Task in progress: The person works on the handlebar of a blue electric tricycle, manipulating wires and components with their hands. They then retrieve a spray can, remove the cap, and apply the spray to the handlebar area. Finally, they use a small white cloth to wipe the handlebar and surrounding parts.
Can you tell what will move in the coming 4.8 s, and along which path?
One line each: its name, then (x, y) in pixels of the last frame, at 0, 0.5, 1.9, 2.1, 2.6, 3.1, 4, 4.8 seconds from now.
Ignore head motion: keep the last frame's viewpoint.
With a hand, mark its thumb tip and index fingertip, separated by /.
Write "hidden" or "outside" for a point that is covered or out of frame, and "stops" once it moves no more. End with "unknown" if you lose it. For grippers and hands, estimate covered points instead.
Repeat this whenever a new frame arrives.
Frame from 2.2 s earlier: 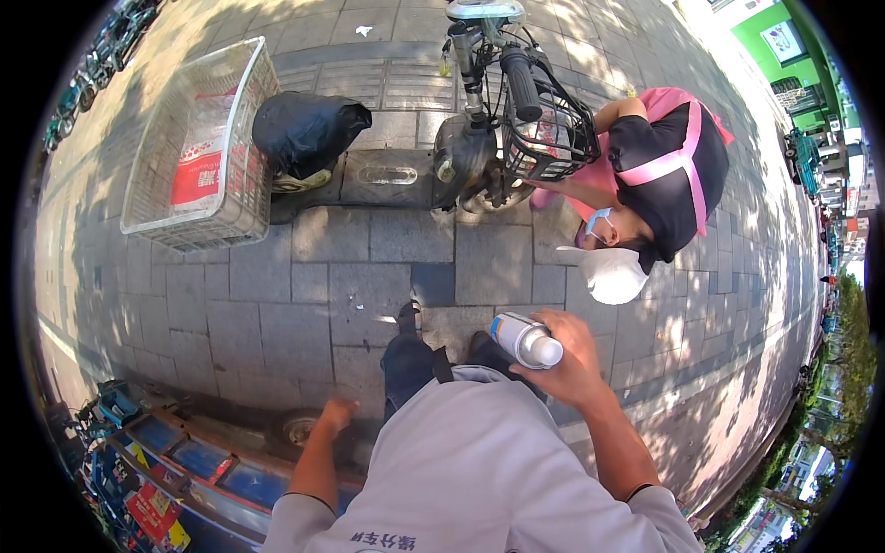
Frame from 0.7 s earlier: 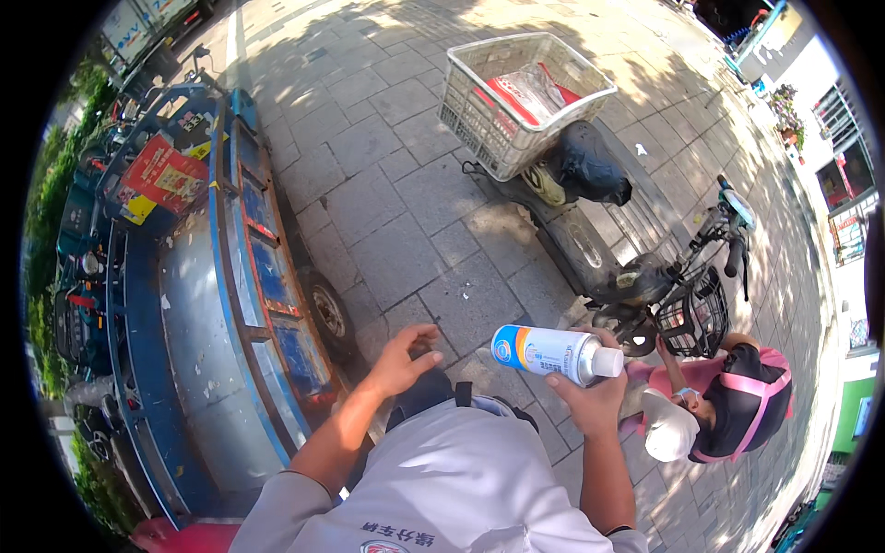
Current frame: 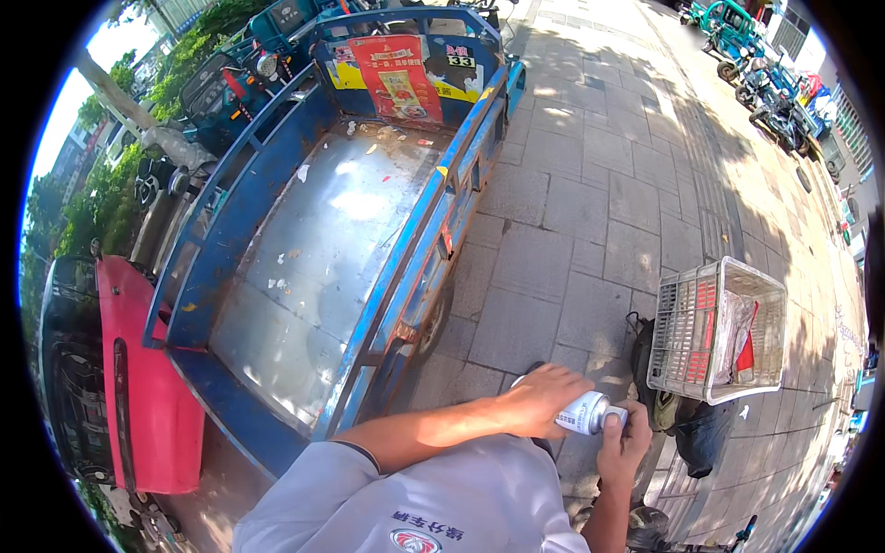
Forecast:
white and blue spray can: (578, 411) (569, 282) (584, 51) (581, 35) (568, 9) (577, 4) outside outside
small white spray can cap: (617, 416) (641, 274) hidden hidden hidden hidden hidden hidden
left hand: (564, 424)/(591, 392) (582, 308)/(569, 261) (596, 65)/(573, 62) (588, 43)/(580, 48) (568, 11)/(570, 20) (545, 34)/(542, 39) outside (470, 21)/(468, 23)
right hand: (609, 415)/(617, 408) (647, 269)/(640, 267) (592, 40)/(587, 42) (585, 24)/(582, 23) (567, 1)/outside (578, 4)/outside outside outside

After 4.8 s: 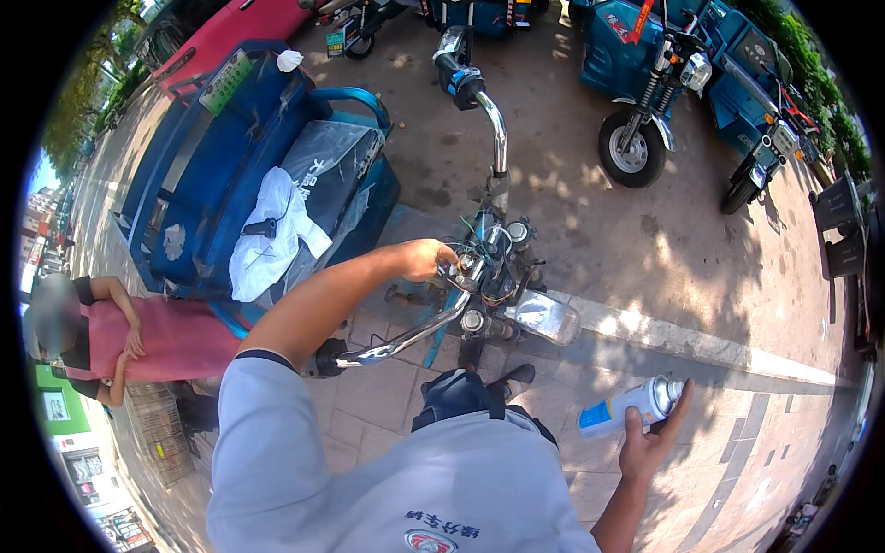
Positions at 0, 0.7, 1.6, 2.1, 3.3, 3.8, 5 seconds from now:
white and blue spray can: (626, 409) (609, 372) (592, 349) (529, 307) (568, 309) stops
white wire harness connector: hidden hidden (455, 244) (509, 245) (557, 254) stops
left hand: (429, 268)/(456, 264) (451, 258)/(450, 252) (449, 251)/(457, 242) (500, 251)/(504, 242) (546, 254)/(552, 248) stops
right hand: (630, 410)/(689, 379) (605, 378)/(672, 337) (581, 364)/(637, 310) (522, 308)/(549, 244) (564, 303)/(577, 251) stops

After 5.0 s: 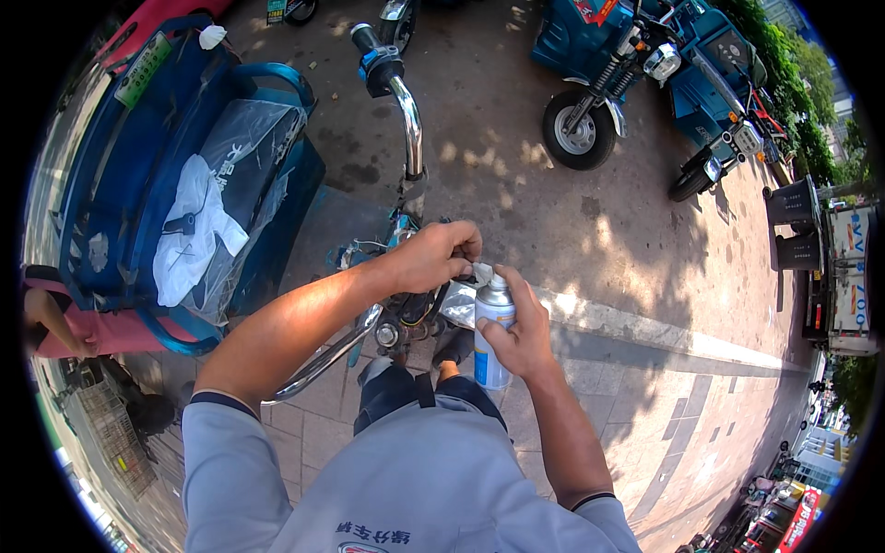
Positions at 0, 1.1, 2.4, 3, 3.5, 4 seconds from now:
white and blue spray can: (492, 333) (494, 331) (530, 355) (299, 364) (132, 312) (165, 280)
left hand: (468, 268)/(471, 255) (467, 267)/(470, 253) (245, 304)/(251, 244) (240, 406)/(195, 346) (175, 296)/(152, 287) (191, 275)/(172, 273)
right hand: (485, 323)/(499, 268) (487, 321)/(500, 265) (520, 347)/(543, 286) (276, 409)/(344, 296) (185, 339)/(165, 273) (325, 352)/(344, 326)

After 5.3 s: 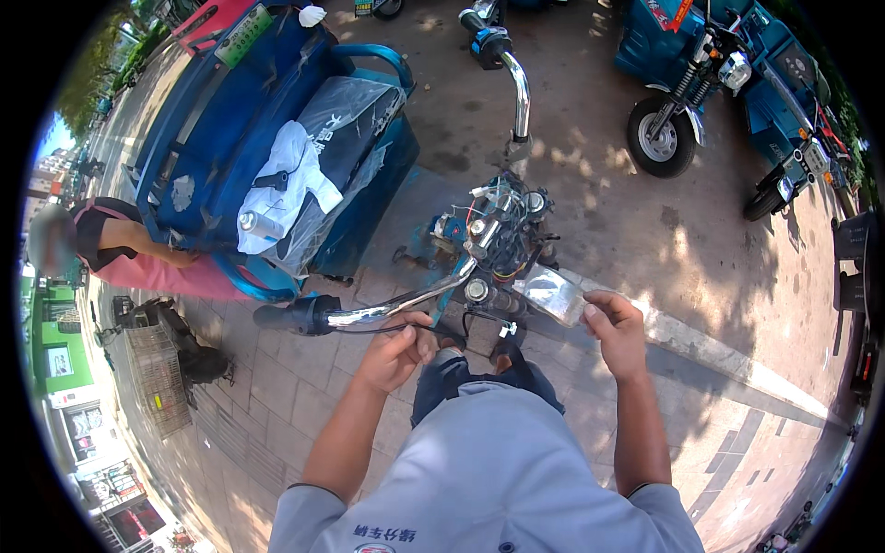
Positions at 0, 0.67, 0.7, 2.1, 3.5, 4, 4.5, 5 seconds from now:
white wire harness connector: hidden hidden hidden hidden (537, 257) (522, 272) stops
black throttle cable with white plugs: (419, 328) (449, 327) (448, 328) hidden (446, 300) (446, 293) (448, 313) (517, 289)
left hand: (410, 331)/(430, 320) (459, 337)/(467, 319) (458, 338)/(466, 321) (492, 302)/(447, 261) (459, 313)/(455, 277) (461, 303)/(456, 273) (509, 348)/(509, 308) (515, 290)/(519, 267)
right hand: (587, 310)/(584, 299) (527, 303)/(530, 279) (523, 299)/(527, 274) (514, 186)/(519, 185) (546, 247)/(544, 231) (534, 285)/(513, 265) (529, 273)/(522, 271) (522, 277)/(518, 278)

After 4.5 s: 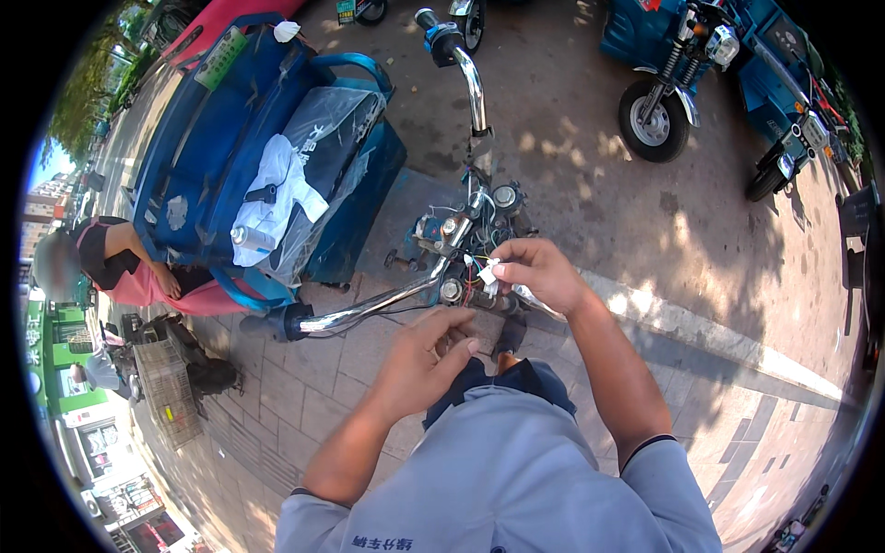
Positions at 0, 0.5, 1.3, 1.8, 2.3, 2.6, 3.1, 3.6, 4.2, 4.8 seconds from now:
white wire harness connector: (488, 272) (487, 271) (463, 260) (467, 262) (467, 258) (469, 255) (460, 258) (461, 296) (456, 288) (456, 288)
black throttle cable with white plugs: (408, 315) (482, 288) (451, 259) (452, 265) (453, 261) (456, 262) (451, 270) (466, 316) (445, 295) (443, 261)
left hand: (473, 349)/(471, 308) (480, 289)/(485, 265) (450, 269)/(447, 259) (448, 268)/(449, 261) (448, 263)/(449, 255) (455, 266)/(457, 251) (450, 273)/(454, 256) (458, 321)/(464, 309) (447, 296)/(448, 287) (443, 270)/(441, 252)
right hand: (495, 270)/(490, 269) (490, 275)/(487, 276) (485, 250)/(484, 245) (487, 253)/(484, 250) (486, 253)/(485, 250) (486, 253)/(486, 249) (473, 256)/(473, 253) (538, 251)/(541, 235) (479, 270)/(484, 255) (474, 269)/(472, 260)

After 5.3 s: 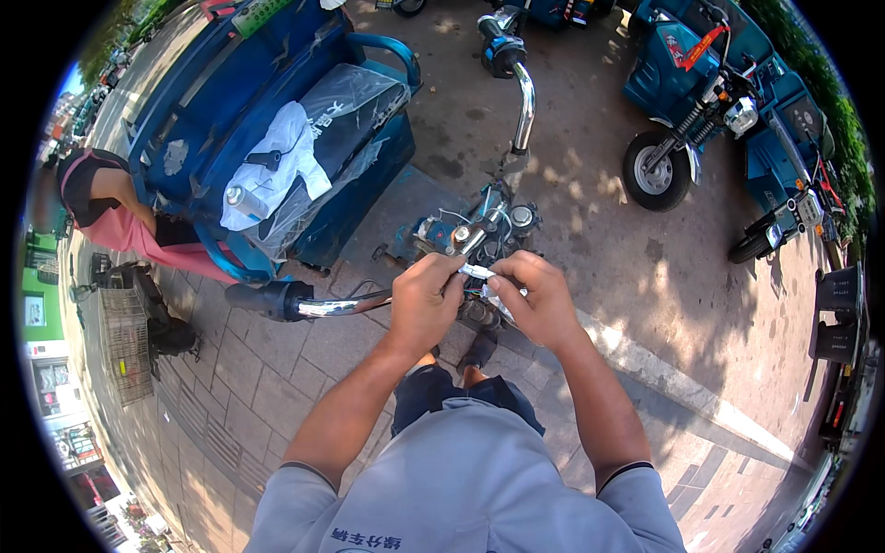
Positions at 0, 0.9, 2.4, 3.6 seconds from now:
black throttle cable with white plugs: (467, 270) (476, 274) (484, 276) (479, 251)
small white wire connector: (484, 274) (490, 279) (501, 283) (488, 250)
left hand: (460, 277)/(464, 261) (468, 280)/(470, 265) (476, 281)/(478, 265) (469, 266)/(472, 236)
right hand: (496, 283)/(496, 275) (498, 287)/(500, 281) (500, 292)/(498, 274) (509, 264)/(510, 236)

